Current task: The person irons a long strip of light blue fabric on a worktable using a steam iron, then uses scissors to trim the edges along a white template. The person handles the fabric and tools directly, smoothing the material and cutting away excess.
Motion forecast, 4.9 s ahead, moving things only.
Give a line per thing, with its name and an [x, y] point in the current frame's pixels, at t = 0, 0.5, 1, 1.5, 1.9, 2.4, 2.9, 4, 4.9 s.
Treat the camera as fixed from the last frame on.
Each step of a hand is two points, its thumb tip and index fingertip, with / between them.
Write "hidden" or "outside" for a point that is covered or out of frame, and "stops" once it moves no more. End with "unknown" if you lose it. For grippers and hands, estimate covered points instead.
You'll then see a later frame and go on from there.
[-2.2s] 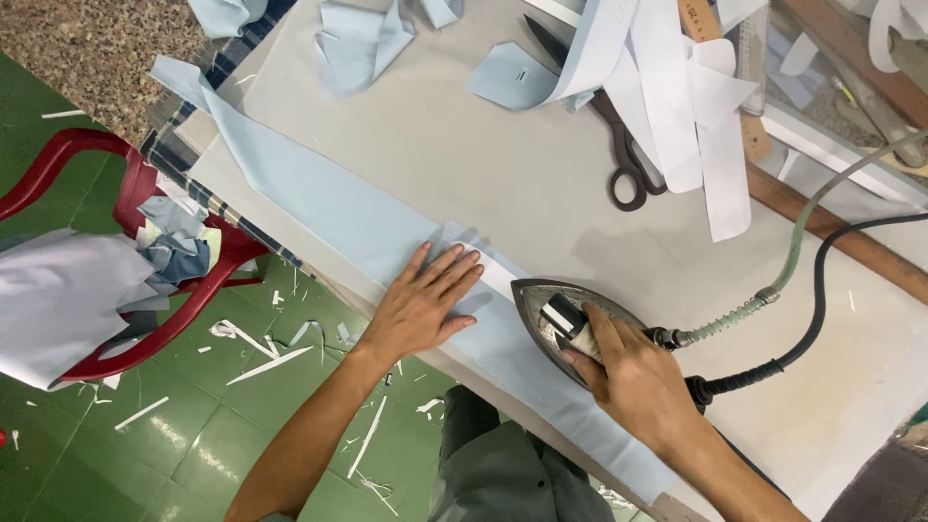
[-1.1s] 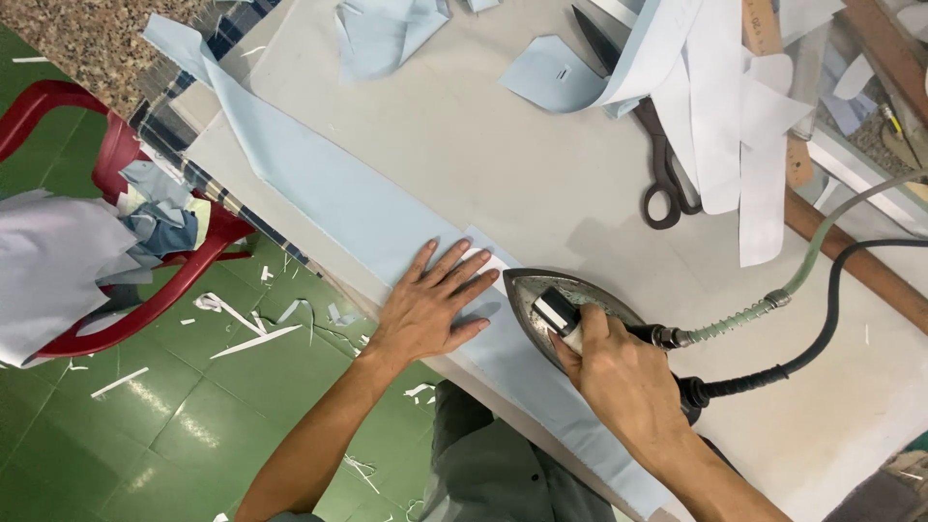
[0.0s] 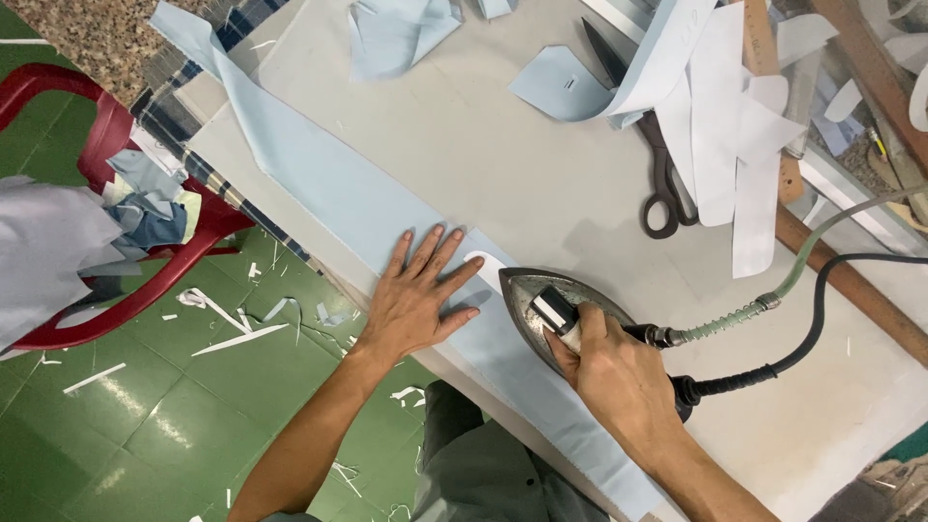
steam iron: [584, 331] [570, 314] [569, 312] [569, 311] [560, 304] [564, 305] [586, 339] [532, 296] [519, 292]
dark rectangular pressing block: [724, 493] [724, 493] [724, 493] [724, 493] [724, 493] [724, 493] [724, 493] [724, 493] [617, 425]
left hand: [481, 308]/[483, 256] [481, 309]/[484, 262] [478, 313]/[479, 263] [477, 309]/[478, 260] [477, 310]/[480, 264] [479, 310]/[478, 263] [476, 307]/[478, 264] [613, 398]/[555, 377] [659, 472]/[649, 409]
right hand: [550, 336]/[586, 320] [541, 322]/[572, 301] [540, 321]/[573, 300] [539, 320]/[572, 299] [531, 313]/[565, 298] [533, 313]/[566, 296] [557, 347]/[588, 326] [497, 280]/[514, 237] [473, 274]/[513, 250]

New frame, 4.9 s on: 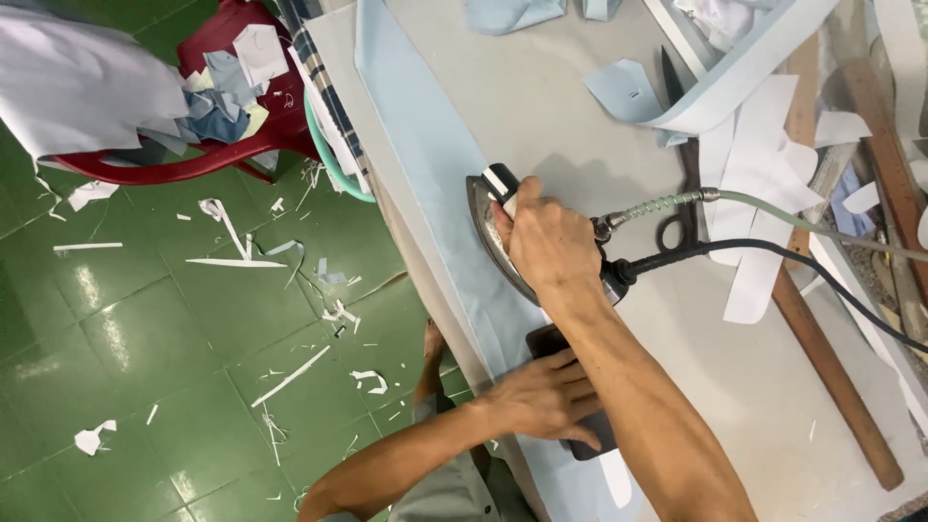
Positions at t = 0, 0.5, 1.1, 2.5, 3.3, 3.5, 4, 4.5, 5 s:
steam iron: [528, 239] [513, 203] [516, 210] [536, 270] [531, 236] [525, 222] [509, 198] [501, 182] [526, 235]
dark rectangular pressing block: [574, 391] [566, 376] [570, 386] [579, 411] [576, 393] stops
left hand: [600, 447]/[607, 392] [566, 383]/[564, 320] [593, 451]/[608, 388] [603, 459]/[623, 401] [603, 462]/[629, 392] [596, 463]/[624, 393] [590, 452]/[624, 378] [573, 457]/[620, 379] [567, 457]/[618, 385]
right hand: [494, 206]/[536, 201] [478, 169]/[520, 162] [486, 166]/[525, 168] [517, 224]/[548, 226] [499, 201]/[538, 199] [492, 186]/[534, 186] [478, 157]/[522, 156] [470, 138]/[511, 141] [496, 193]/[534, 196]

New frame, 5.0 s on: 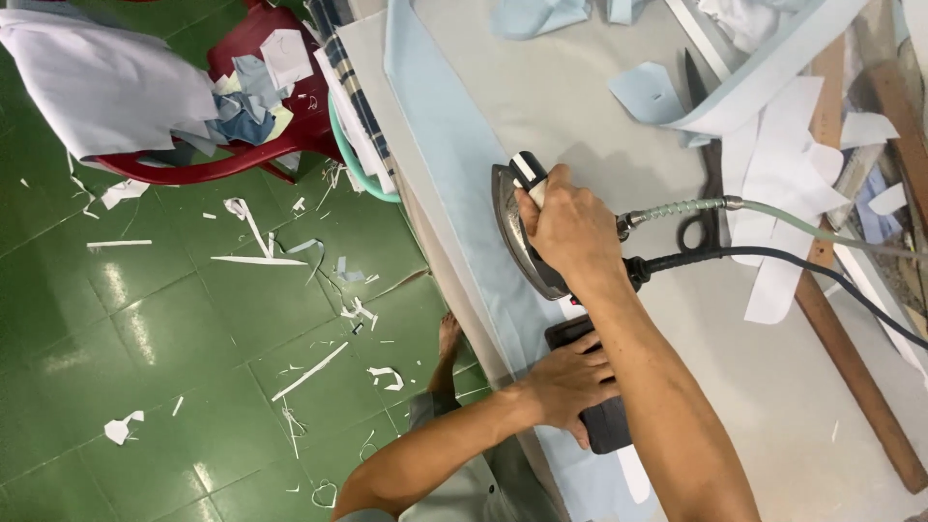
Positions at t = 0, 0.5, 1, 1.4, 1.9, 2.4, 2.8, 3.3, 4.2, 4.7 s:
steam iron: [548, 232] [551, 239] [541, 214] [531, 200] [526, 194] [525, 189] [530, 194] [565, 268] [656, 449] [653, 455]
dark rectangular pressing block: [593, 384] [591, 384] [596, 384] [594, 384] [593, 384] [581, 381] [470, 312] [453, 157] [535, 232] [490, 147]
left hand: [584, 452]/[637, 382] [585, 452]/[629, 382] [583, 452]/[640, 378] [583, 449]/[640, 377] [584, 446]/[641, 375] [566, 387]/[608, 387] [449, 345]/[486, 292] [465, 196]/[480, 139] [506, 261]/[569, 237] [463, 171]/[523, 145]
right hand: [519, 190]/[556, 194] [519, 201]/[557, 205] [508, 175]/[549, 179] [501, 160]/[542, 163] [495, 155]/[538, 156] [495, 160]/[536, 164] [499, 164]/[536, 169] [528, 235]/[561, 241] [625, 423]/[653, 425] [617, 428]/[651, 431]

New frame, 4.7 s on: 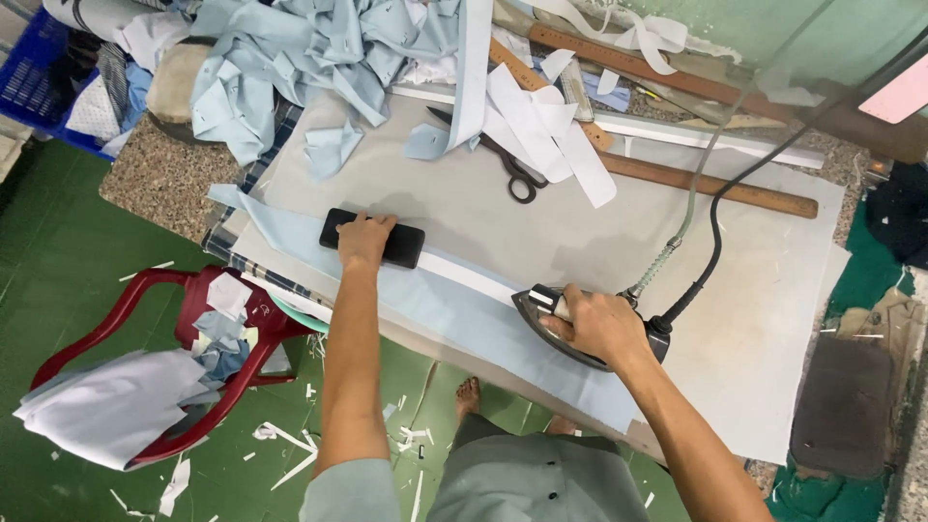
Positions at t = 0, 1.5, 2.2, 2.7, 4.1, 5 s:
steam iron: [583, 325] [583, 328] [580, 323] [564, 309] [458, 267] [568, 317]
dark rectangular pressing block: [373, 238] [374, 238] [464, 281] [406, 259] [363, 244] [450, 276]
left hand: [368, 264]/[392, 221] [373, 250]/[396, 220] [465, 300]/[491, 266] [411, 288]/[431, 241] [369, 268]/[386, 225] [451, 299]/[474, 262]
right hand: [544, 326]/[575, 312] [546, 326]/[576, 313] [557, 320]/[563, 293] [539, 313]/[556, 288] [434, 267]/[456, 249] [537, 318]/[560, 305]

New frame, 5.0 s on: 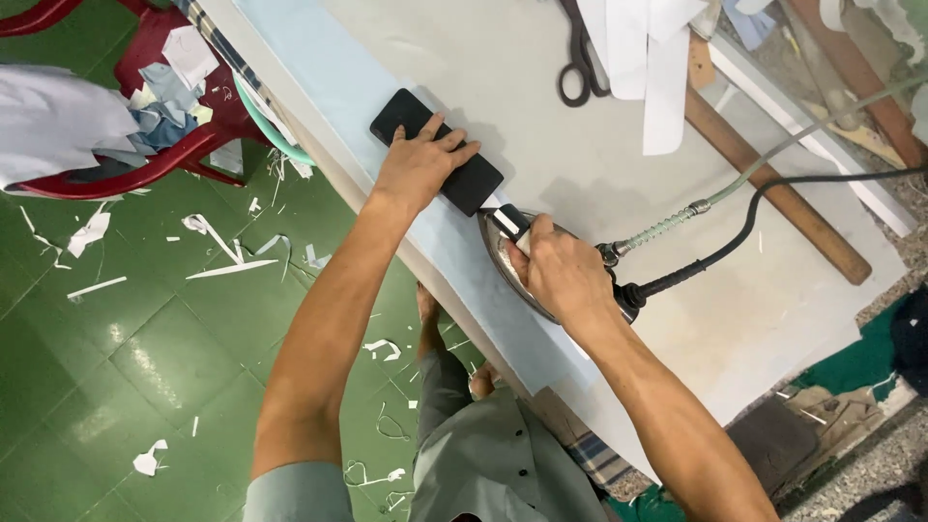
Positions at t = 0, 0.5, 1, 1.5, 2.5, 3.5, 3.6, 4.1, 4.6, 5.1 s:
steam iron: [544, 264] [583, 325] [597, 346] [592, 339] [555, 283] [443, 153] [454, 168] [557, 313] [732, 464] [752, 458]
dark rectangular pressing block: [436, 152] [480, 207] [437, 163] [432, 159] [355, 49] outside outside [428, 146] [622, 360] [654, 255]
left hand: [425, 180]/[472, 149] [466, 245]/[515, 205] [431, 206]/[474, 153] [425, 199]/[465, 148] [357, 93]/[389, 35] [324, 14]/outside [325, 20]/outside [426, 187]/[456, 136] [616, 398]/[651, 369] [654, 292]/[692, 255]
right hand: [509, 249]/[541, 246] [570, 327]/[599, 328] [587, 348]/[615, 348] [578, 338]/[607, 339] [529, 262]/[559, 261] [374, 95]/[413, 98] [391, 113]/[427, 117] [537, 295]/[565, 304] [797, 475]/[799, 499] [772, 496]/[830, 494]

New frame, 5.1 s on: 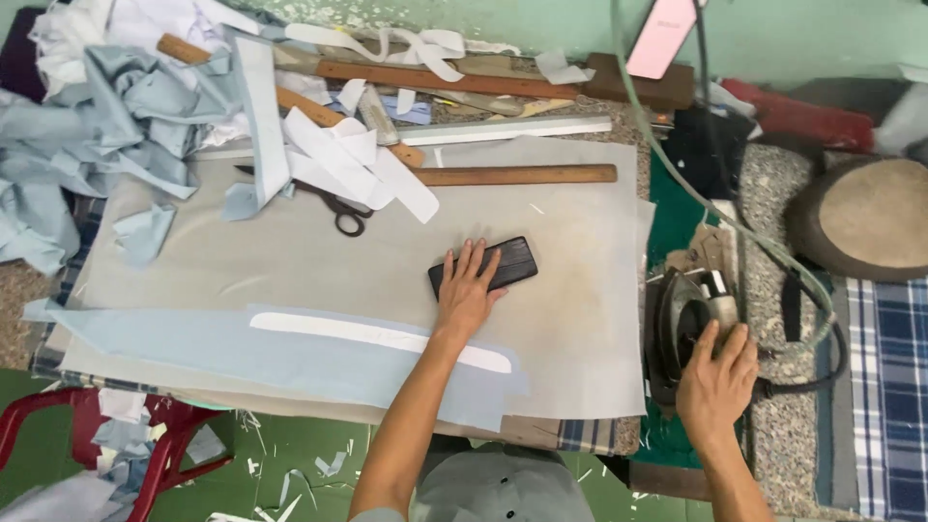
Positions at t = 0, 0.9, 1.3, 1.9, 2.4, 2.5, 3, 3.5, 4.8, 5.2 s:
large black scissors: [319, 197] [317, 207] [377, 277] [556, 362] [598, 389] [589, 390] [611, 388] [584, 390] [525, 392] [503, 388]
left hand: [505, 291]/[498, 252] [249, 354]/[209, 336] [227, 323]/[192, 317] [451, 393]/[406, 378] [482, 408]/[428, 409] [482, 407]/[429, 408] [487, 407]/[430, 407] stops
right hand: [692, 354]/[711, 321] [348, 253]/[333, 223] [387, 320]/[402, 288] [594, 402]/[581, 380] [635, 405]/[628, 399] [625, 404]/[629, 401] [650, 401]/[642, 400] [624, 409]/[628, 421] [561, 418]/[566, 416] [534, 413]/[542, 414]

